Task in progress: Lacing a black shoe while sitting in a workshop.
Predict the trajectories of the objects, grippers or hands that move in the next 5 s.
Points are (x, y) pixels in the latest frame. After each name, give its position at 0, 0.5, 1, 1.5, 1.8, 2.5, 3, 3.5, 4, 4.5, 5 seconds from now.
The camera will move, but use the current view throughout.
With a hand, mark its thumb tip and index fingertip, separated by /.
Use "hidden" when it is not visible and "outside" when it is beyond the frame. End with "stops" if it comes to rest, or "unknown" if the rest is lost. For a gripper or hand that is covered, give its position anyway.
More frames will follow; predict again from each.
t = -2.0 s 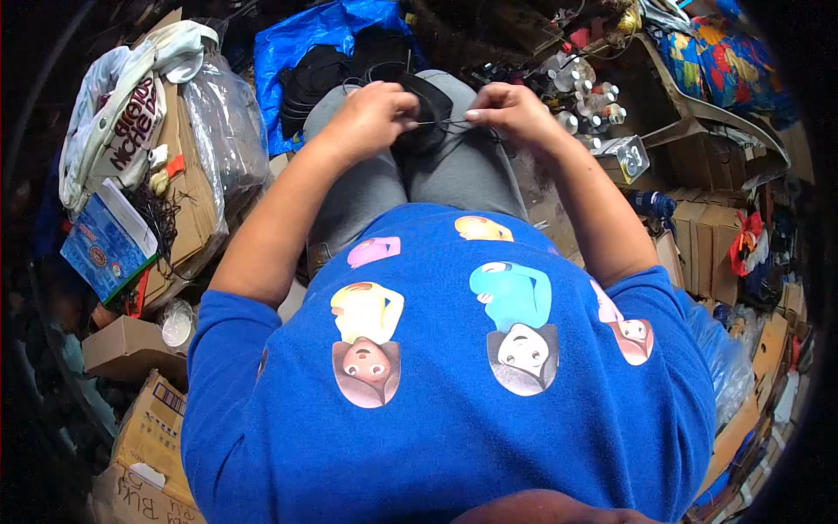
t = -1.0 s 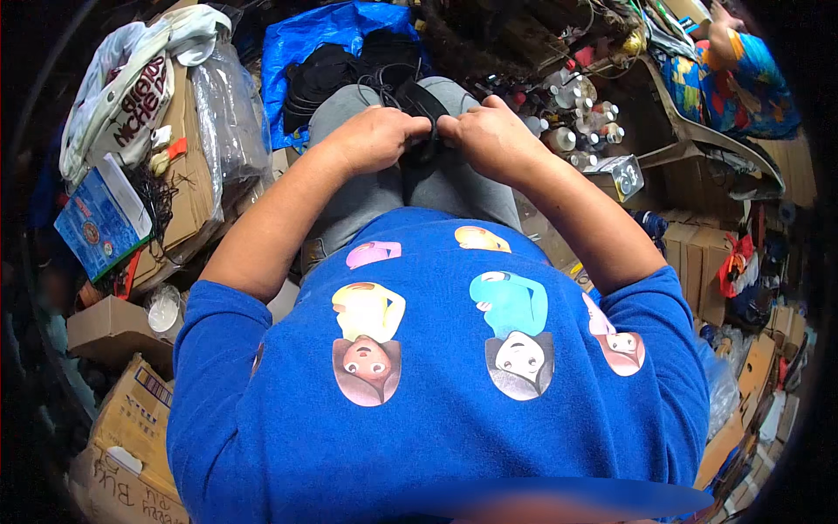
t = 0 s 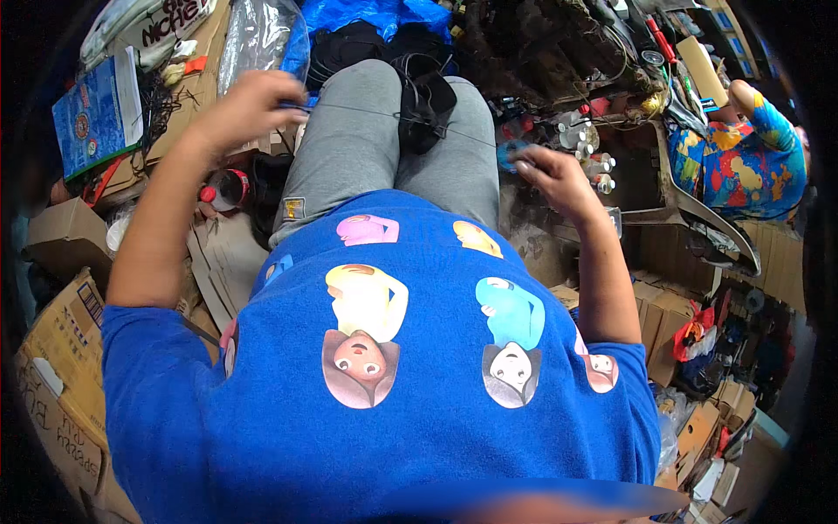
black shoe: (424, 110) (424, 110) (425, 124) (432, 125) (429, 133) (429, 115) (429, 115) (441, 110) (446, 113) (443, 123) (439, 125)
black shoelace with metal needle tips: (432, 126) (448, 135) (462, 138) (456, 142) (449, 130) (442, 133) (445, 133) (463, 144) stops
left hand: (303, 114)/(293, 102) (365, 106)/(384, 86) (436, 132)/(445, 125) (431, 137)/(452, 135) (434, 133)/(451, 129) (386, 155)/(387, 133) (364, 28)/(341, 55) (433, 154)/(433, 131) (439, 164)/(444, 146) (439, 118)/(462, 114) (435, 126)/(455, 118)
right hand: (518, 168)/(515, 160) (535, 190)/(528, 170) (476, 138)/(468, 126) (469, 155)/(460, 143) (472, 137)/(458, 135) (540, 150)/(529, 159) (531, 213)/(544, 227) (567, 184)/(551, 184) (471, 155)/(492, 155) (495, 159)/(483, 137) (493, 150)/(480, 137)

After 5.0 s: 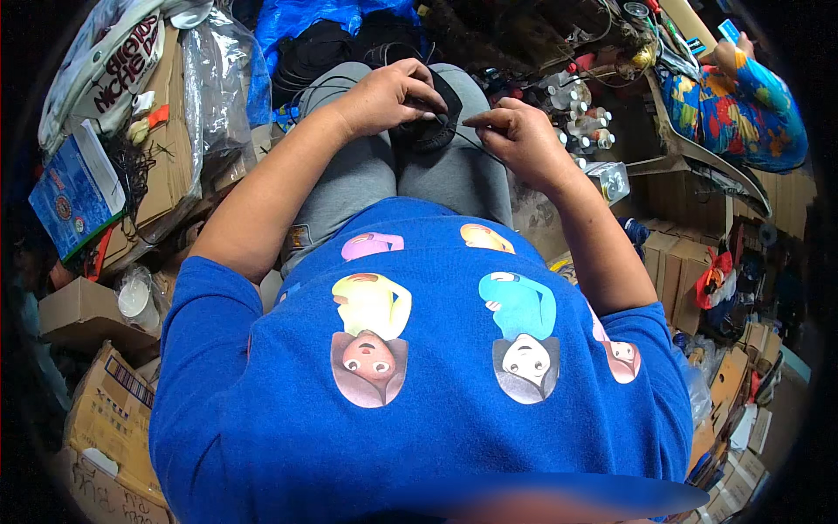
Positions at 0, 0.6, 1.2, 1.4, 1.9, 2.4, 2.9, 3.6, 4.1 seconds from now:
black shoelace with metal needle tips: (461, 135) (460, 128) (438, 121) (421, 116) (408, 120) (436, 122) (442, 128) (444, 124) (446, 122)
left hand: (423, 119)/(443, 107) (431, 118)/(444, 108) (396, 136)/(404, 126) (358, 121)/(372, 105) (328, 104)/(329, 100) (394, 121)/(411, 110) (406, 127)/(422, 121) (421, 126)/(424, 111) (413, 120)/(415, 111)
right hand: (488, 135)/(472, 123) (482, 134)/(466, 124) (476, 147)/(461, 127) (477, 156)/(457, 132) (471, 153)/(451, 131) (482, 145)/(454, 129) (474, 133)/(452, 123) (454, 129)/(449, 118) (469, 130)/(473, 126)

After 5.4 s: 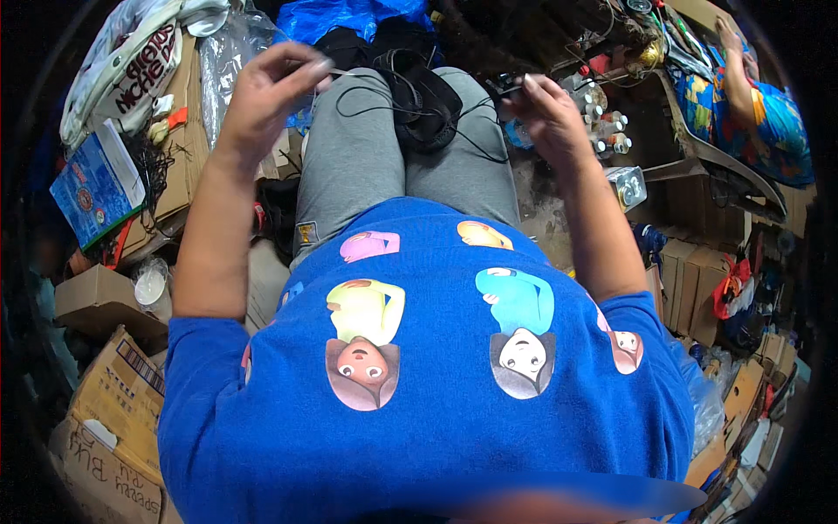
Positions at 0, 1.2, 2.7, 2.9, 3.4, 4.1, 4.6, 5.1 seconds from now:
black shoelace with metal needle tips: (432, 115) (463, 123) (440, 120) (447, 118) (434, 115) (429, 123) (465, 131) (469, 138)
left hand: (321, 68)/(327, 70) (446, 121)/(448, 108) (328, 119)/(321, 122) (323, 22)/(336, 45) (277, 41)/(286, 63) (377, 66)/(378, 57) (443, 152)/(442, 132) (444, 158)/(439, 140)
right hand: (532, 79)/(518, 81) (482, 121)/(471, 109) (621, 109)/(597, 94) (539, 145)/(532, 137) (604, 144)/(581, 135) (459, 132)/(473, 148) (458, 119)/(470, 125) (490, 150)/(509, 155)

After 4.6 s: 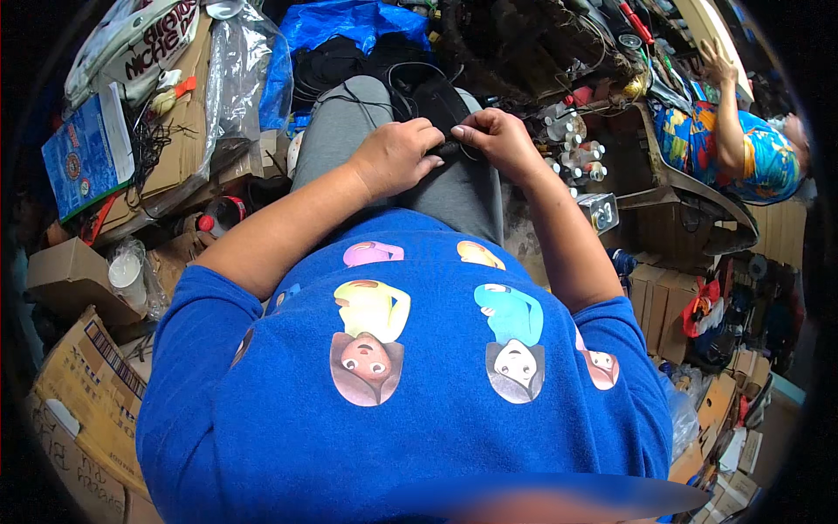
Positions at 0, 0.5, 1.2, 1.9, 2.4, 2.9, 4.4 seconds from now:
black shoe: (437, 111) (434, 116) (432, 129) (429, 130) (429, 130) (429, 123) (432, 120)
black shoelace with metal needle tips: (458, 145) (462, 152) (448, 173) (448, 170) (452, 158) stops
left hand: (436, 163)/(437, 144) (436, 169)/(434, 151) (430, 131)/(448, 124) (435, 137)/(451, 130) (438, 138)/(452, 128) (382, 132)/(413, 120) (408, 138)/(427, 134)
right hand: (453, 134)/(463, 141) (481, 165)/(497, 172) (489, 153)/(479, 143) (486, 150)/(474, 138) (471, 150)/(464, 140) (474, 167)/(459, 146) (474, 157)/(455, 141)

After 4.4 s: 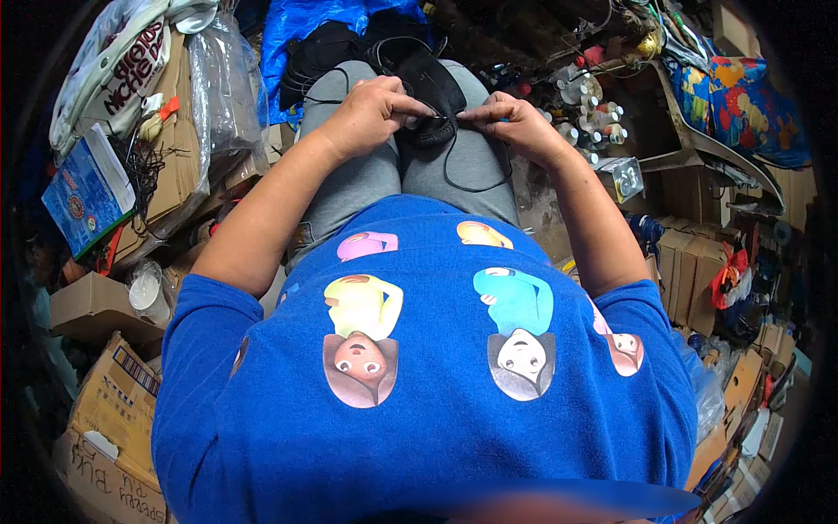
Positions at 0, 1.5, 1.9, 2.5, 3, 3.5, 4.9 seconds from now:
black shoe: (429, 100) (431, 100) (429, 98) (432, 109) (430, 97) (428, 101) (412, 104)
black shoelace with metal needle tips: (452, 135) (451, 135) (451, 133) (451, 136) (450, 132) (447, 137) (433, 126)
left hand: (409, 120)/(428, 114) (407, 119)/(421, 107) (406, 120)/(425, 109) (423, 110)/(436, 107) (421, 122)/(423, 108) (420, 124)/(421, 114) (375, 126)/(389, 121)
right hand: (482, 132)/(460, 117) (485, 128)/(464, 116) (490, 119)/(462, 113) (475, 122)/(458, 114) (464, 124)/(456, 110) (452, 128)/(461, 127) (482, 121)/(470, 116)

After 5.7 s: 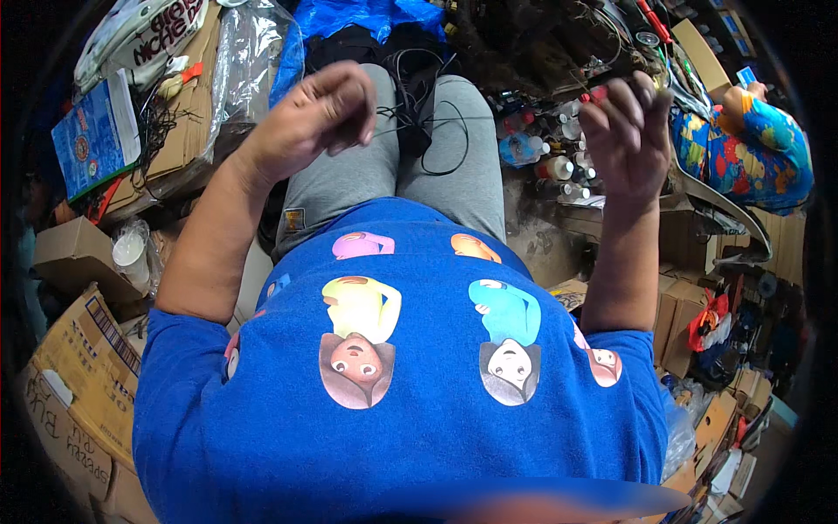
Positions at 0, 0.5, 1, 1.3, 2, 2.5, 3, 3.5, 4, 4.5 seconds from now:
black shoe: (414, 110) (414, 110) (428, 120) (426, 121) (426, 123) (429, 125) (425, 133) (432, 115) (422, 112) (422, 112)
black shoelace with metal needle tips: (437, 126) (435, 126) (459, 125) (458, 128) (453, 133) (449, 136) (444, 125) (449, 131) (444, 122) (417, 115)
left hand: (350, 89)/(365, 117) (181, 113)/(178, 99) (439, 125)/(442, 115) (441, 126)/(446, 121) (443, 126)/(448, 123) (431, 131)/(452, 127) (427, 127)/(448, 117) (420, 117)/(415, 86) (367, 23)/(373, 60) (298, 36)/(307, 56)
right hand: (674, 98)/(663, 112) (629, 214)/(633, 206) (477, 128)/(472, 113) (478, 128)/(470, 117) (470, 137)/(461, 125) (470, 147)/(458, 135) (469, 134)/(452, 132) (469, 140)/(475, 141) (555, 141)/(543, 139) (595, 162)/(571, 157)

